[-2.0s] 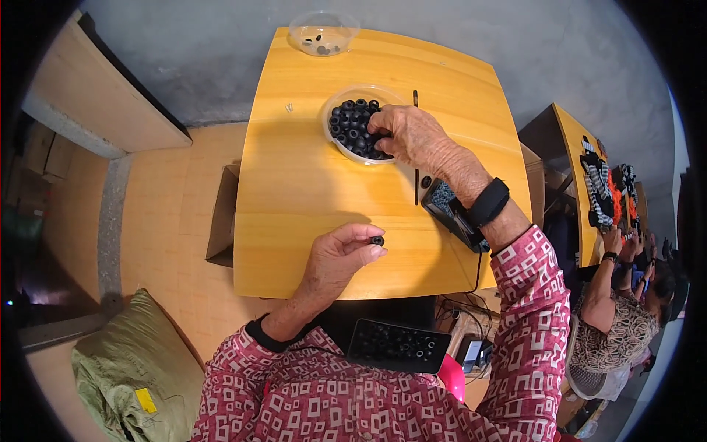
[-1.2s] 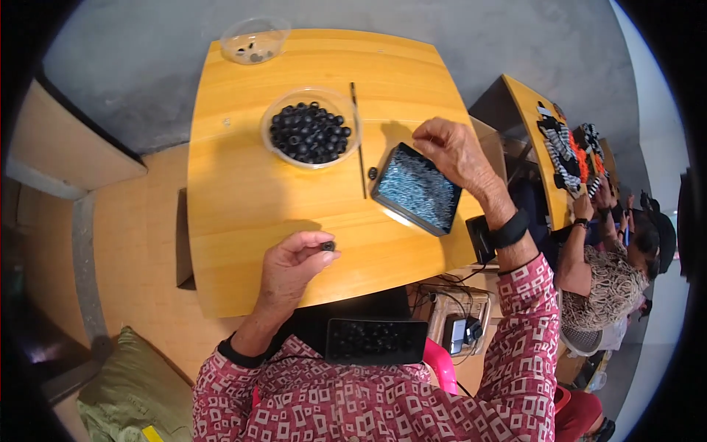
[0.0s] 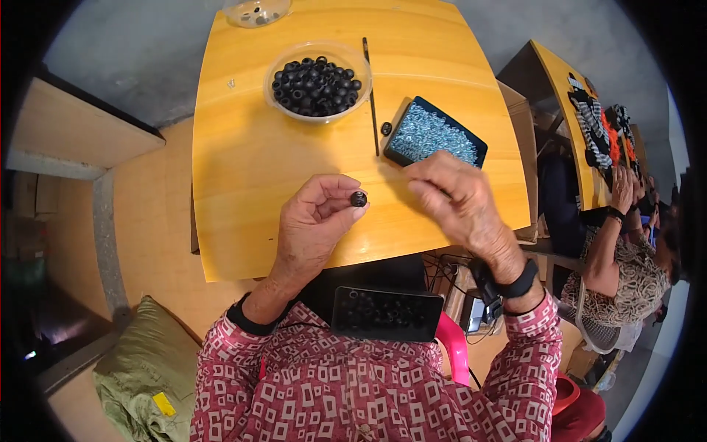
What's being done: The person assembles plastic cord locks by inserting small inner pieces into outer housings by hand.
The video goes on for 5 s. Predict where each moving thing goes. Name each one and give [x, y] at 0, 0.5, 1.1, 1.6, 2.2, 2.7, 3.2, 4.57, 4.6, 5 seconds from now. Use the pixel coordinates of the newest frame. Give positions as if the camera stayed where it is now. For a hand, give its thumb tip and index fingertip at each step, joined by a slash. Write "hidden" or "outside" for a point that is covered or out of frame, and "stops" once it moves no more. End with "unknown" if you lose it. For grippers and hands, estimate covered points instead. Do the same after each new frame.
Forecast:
black round cord lock housing: [358, 199] [368, 207] [361, 205] [365, 207] [371, 211] [366, 211] [366, 211] [373, 212] stops
left hand: [359, 209]/[354, 186] [366, 220]/[363, 193] [354, 208]/[356, 193] [356, 210]/[359, 197] [363, 213]/[367, 202] [357, 213]/[360, 200] [358, 212]/[363, 202] [365, 213]/[372, 201] stops
right hand: [418, 185]/[416, 175] [385, 225]/[382, 210] [454, 134]/[452, 128] [336, 101]/[333, 88] [331, 102]/[330, 89] [333, 82]/[328, 69] [347, 58]/[345, 49] [356, 78]/[356, 79] [356, 78]/[355, 80] [364, 82]/[356, 82]

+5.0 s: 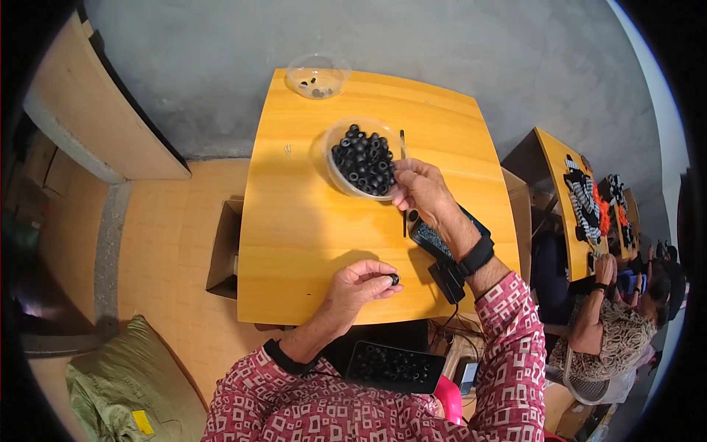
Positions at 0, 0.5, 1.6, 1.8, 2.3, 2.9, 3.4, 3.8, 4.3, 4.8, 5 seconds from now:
right hand: [396, 172]/[389, 170] [404, 166]/[397, 152] [379, 166]/[374, 148] [372, 172]/[369, 160] [387, 171]/[382, 162] [363, 162]/[357, 154] [374, 167]/[370, 157] [364, 163]/[360, 154] [376, 153]/[376, 149] [452, 162]/[450, 149] [414, 181]/[413, 163]

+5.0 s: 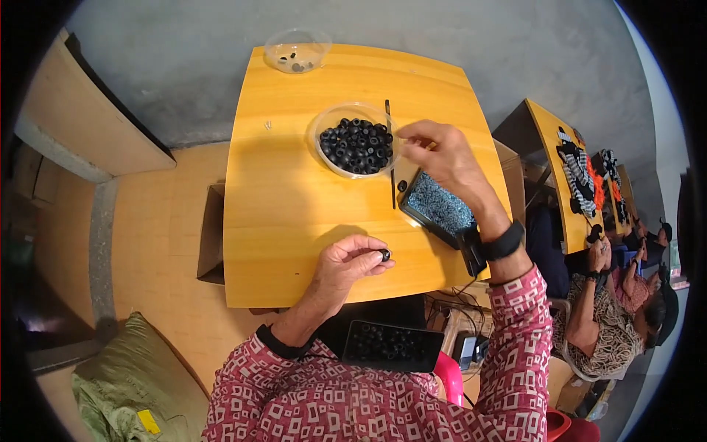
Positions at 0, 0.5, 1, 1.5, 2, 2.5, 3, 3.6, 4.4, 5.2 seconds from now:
black round cord lock housing: [384, 255] [387, 257] [389, 259] [389, 260] [388, 261] [384, 253] [412, 272] [425, 282] [432, 283] [439, 286]
small black inner piece: hidden hidden hidden hidden [361, 130] [397, 201] [432, 264] [439, 283] [443, 283] [464, 275]
right hand: [404, 150]/[402, 132] [359, 156]/[350, 139] [372, 134]/[360, 114] [375, 141]/[366, 126] [366, 138]/[363, 131] [404, 207]/[401, 199] [435, 270]/[433, 257] [443, 291]/[446, 281] [446, 287]/[444, 277] [475, 274]/[464, 264]

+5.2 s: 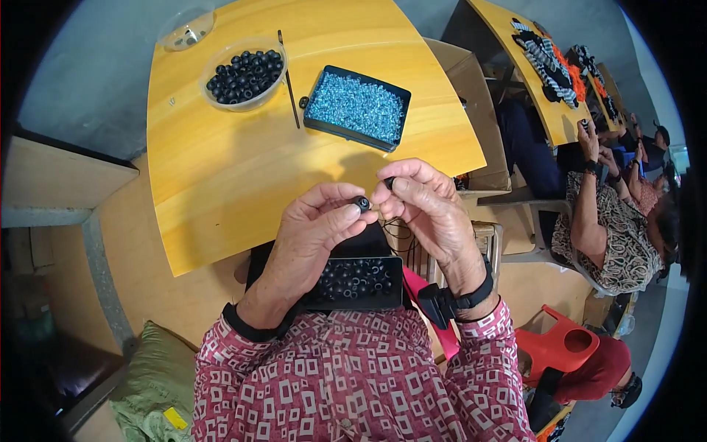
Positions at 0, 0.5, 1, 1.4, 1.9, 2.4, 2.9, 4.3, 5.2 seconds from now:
black round cord lock housing: [361, 204] [368, 205] [376, 207] [376, 209] [371, 209] [370, 217] [372, 221] [373, 229] [381, 239]
small black inner piece: [389, 183] [396, 187] [391, 201] [389, 204] [383, 209] [377, 216] [379, 220] hidden hidden
left hand: [350, 208]/[357, 191] [357, 211]/[363, 192] [370, 218]/[372, 197] [371, 221]/[373, 200] [369, 221]/[371, 200] [366, 226]/[369, 207] [367, 228]/[371, 211] [369, 235]/[374, 219] [373, 245]/[378, 230]
right hand: [403, 179]/[386, 170] [408, 188]/[401, 176] [398, 206]/[396, 189] [393, 213]/[393, 194] [387, 219]/[389, 203] [383, 227]/[380, 212] [389, 227]/[383, 212] [389, 238]/[386, 227] [392, 247]/[390, 237]

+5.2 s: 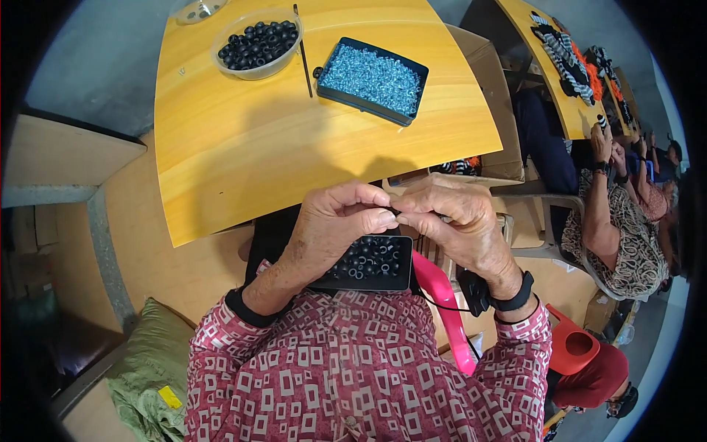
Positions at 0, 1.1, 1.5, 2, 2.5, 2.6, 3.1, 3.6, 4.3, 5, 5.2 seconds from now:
left hand: [385, 218]/[390, 202] [384, 221]/[387, 200] [385, 209]/[387, 185] [387, 208]/[394, 205] [392, 221]/[398, 213] [392, 222]/[399, 214] [387, 209]/[399, 212] [384, 205]/[391, 204] [390, 208]/[395, 198] [385, 202]/[396, 195] [382, 201]/[396, 197]
right hand: [406, 220]/[404, 209] [399, 229]/[396, 207] [394, 219]/[398, 200] [397, 220]/[393, 193] [409, 220]/[405, 204] [408, 223]/[403, 205] [398, 229]/[406, 203] [392, 223]/[401, 190] [399, 221]/[414, 207] [401, 223]/[418, 218] [395, 218]/[414, 217]

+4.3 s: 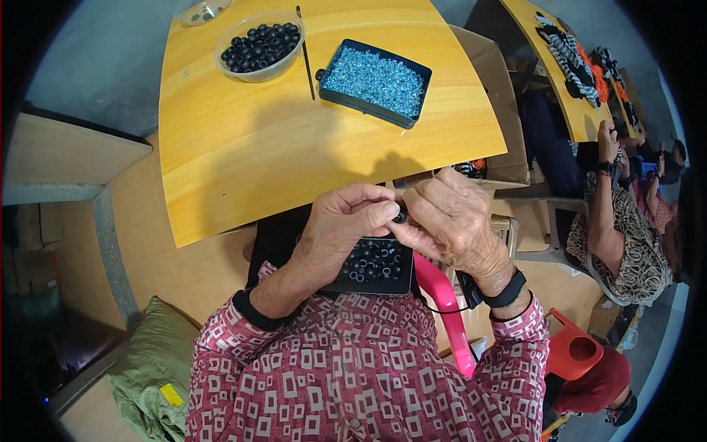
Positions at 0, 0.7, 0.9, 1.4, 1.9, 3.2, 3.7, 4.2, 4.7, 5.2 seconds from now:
black round cord lock housing: [400, 213] [401, 219] [399, 215] [405, 207] [402, 201] [440, 180] [407, 196] [286, 192] [165, 190] hidden
left hand: [391, 208]/[397, 199] [386, 203]/[398, 196] [383, 202]/[397, 198] [375, 194]/[390, 192] [376, 193]/[390, 189] [392, 194]/[402, 189] [384, 189]/[392, 179] [270, 191]/[282, 182] [152, 192]/[156, 186] [156, 200]/[159, 188]
right hand: [401, 222]/[416, 208] [403, 224]/[419, 219] [396, 219]/[415, 218] [399, 207]/[414, 198] [398, 204]/[418, 199] [426, 183]/[452, 189] [404, 200]/[421, 196] [386, 206]/[386, 194] [388, 212]/[386, 204] [406, 214]/[414, 211]

